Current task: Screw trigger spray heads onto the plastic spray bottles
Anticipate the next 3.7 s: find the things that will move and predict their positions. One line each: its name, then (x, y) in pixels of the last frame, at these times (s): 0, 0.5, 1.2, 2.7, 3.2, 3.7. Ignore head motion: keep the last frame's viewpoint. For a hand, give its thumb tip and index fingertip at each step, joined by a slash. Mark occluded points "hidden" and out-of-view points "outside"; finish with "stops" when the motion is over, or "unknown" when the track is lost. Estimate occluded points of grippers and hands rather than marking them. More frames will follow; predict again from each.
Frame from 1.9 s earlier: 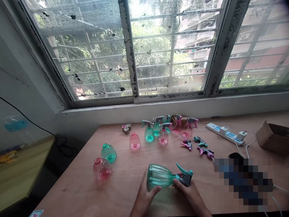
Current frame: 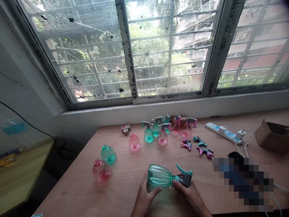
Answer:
green translucent bottle: (160, 177) (159, 176) (161, 173) (168, 182) (169, 191) (170, 204)
teal and black trigger spray head: (185, 177) (184, 176) (185, 176) (188, 169) (191, 174) (195, 181)
left hand: (160, 187)/(151, 169) (158, 186)/(151, 168) (156, 183)/(152, 169) (167, 201)/(154, 175) unknown
right hand: (174, 179)/(174, 178) (174, 180)/(174, 180) (174, 178)/(174, 178) (183, 172)/(181, 175) unknown

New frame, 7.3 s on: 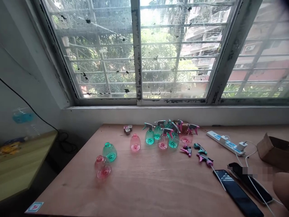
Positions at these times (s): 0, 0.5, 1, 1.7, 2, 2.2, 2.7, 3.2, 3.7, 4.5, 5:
pink translucent bottle: (103, 168) (103, 168) (102, 168) (152, 174) (149, 172) (149, 175) (150, 176) (143, 174) (150, 178) (156, 181) (155, 180)
pink and black trigger spray head: (186, 151) (186, 151) (186, 151) (188, 150) (188, 170) (187, 174) (186, 175) (188, 182) (181, 187) (177, 187) (178, 187)

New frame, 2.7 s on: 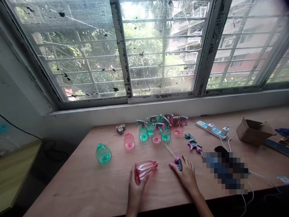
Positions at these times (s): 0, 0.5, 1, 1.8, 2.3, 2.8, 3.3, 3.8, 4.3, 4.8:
pink translucent bottle: (145, 171) (139, 170) (146, 173) (151, 175) stops
pink and black trigger spray head: (178, 163) (179, 170) (173, 175) (170, 176) stops
left hand: (144, 173)/(135, 164) (132, 170)/(131, 166) (139, 171)/(138, 164) (152, 185)/(140, 163) (151, 182)/(140, 163) (149, 182)/(141, 164) (150, 182)/(141, 164) (150, 183)/(141, 165) (149, 183)/(141, 166) (147, 181)/(141, 166)
right hand: (172, 164)/(177, 157) (179, 170)/(175, 163) (170, 174)/(169, 161) (163, 175)/(164, 173) (164, 175)/(164, 175) (164, 175)/(165, 175) (164, 176)/(165, 175) (163, 177)/(163, 177) stops

